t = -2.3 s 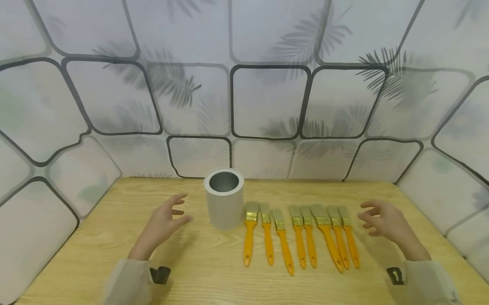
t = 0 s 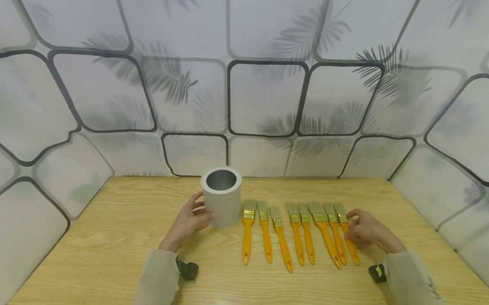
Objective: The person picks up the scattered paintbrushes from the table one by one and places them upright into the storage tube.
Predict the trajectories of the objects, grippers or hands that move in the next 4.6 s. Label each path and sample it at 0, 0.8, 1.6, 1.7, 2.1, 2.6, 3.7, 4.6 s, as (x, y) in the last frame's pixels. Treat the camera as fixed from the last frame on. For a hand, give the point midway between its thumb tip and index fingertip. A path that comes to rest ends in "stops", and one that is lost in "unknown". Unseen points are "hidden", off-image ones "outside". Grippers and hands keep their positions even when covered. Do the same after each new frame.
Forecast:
narrow orange-handled paintbrush: (348, 232) (350, 230) (343, 208) (341, 204) (338, 191) (326, 178) (291, 166) (261, 161)
right hand: (346, 225) (348, 221) (344, 200) (344, 196) (343, 186) (329, 177) (293, 166) (262, 161)

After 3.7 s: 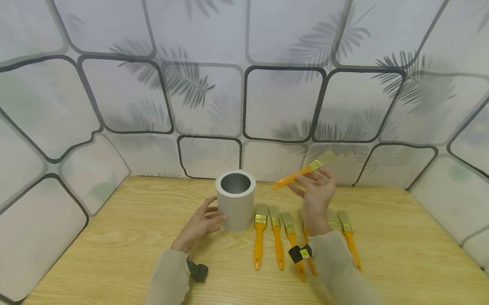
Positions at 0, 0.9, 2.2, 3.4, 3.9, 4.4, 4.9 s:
narrow orange-handled paintbrush: (305, 171) (275, 165) (240, 182) stops
right hand: (308, 172) (276, 166) (295, 179) (344, 200) (352, 211) (351, 224) (347, 232)

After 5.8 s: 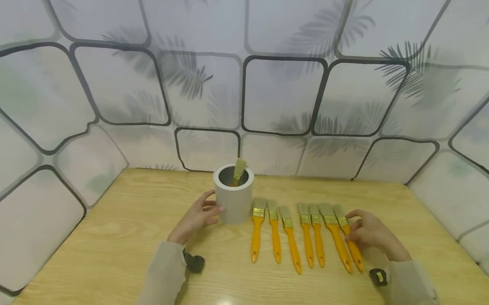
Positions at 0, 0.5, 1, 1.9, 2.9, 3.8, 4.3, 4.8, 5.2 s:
narrow orange-handled paintbrush: (348, 236) (348, 223) (343, 208) (326, 182) (309, 170) (283, 164) (268, 161) (244, 178) (244, 178)
right hand: (346, 227) (350, 213) (346, 203) (331, 180) (315, 168) (288, 162) (271, 160) (265, 169) (294, 174)

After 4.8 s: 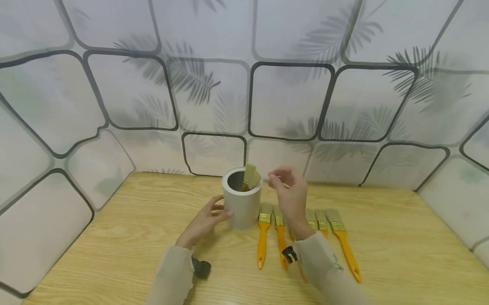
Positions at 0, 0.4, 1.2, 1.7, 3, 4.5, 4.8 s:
wide orange-handled paintbrush: (343, 241) (343, 241) (343, 241) (343, 241) (343, 241) (345, 236) (342, 230)
right hand: (272, 174) (300, 179) (327, 191) (339, 199) (343, 217) (340, 227) (340, 218)

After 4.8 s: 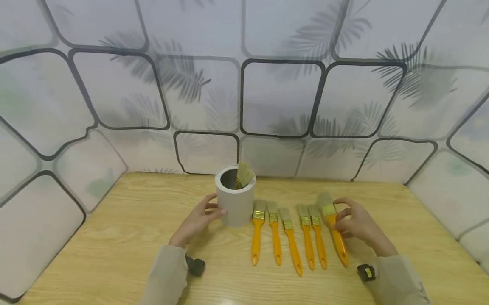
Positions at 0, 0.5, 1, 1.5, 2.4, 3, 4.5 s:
wide orange-handled paintbrush: (333, 226) (331, 217) (329, 204) (328, 195) (322, 179) (314, 172) (266, 162)
right hand: (333, 214) (332, 206) (332, 193) (333, 186) (330, 178) (324, 172) (269, 164)

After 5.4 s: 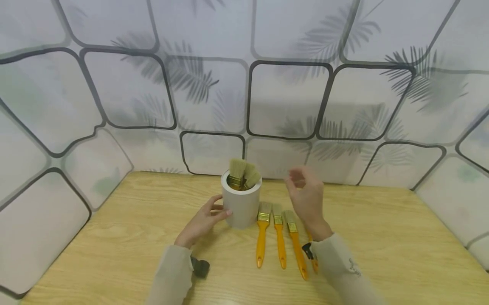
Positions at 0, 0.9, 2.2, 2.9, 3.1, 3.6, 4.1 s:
right hand: (287, 175) (311, 186) (330, 213) (328, 222) (327, 223) (324, 231) (324, 233)

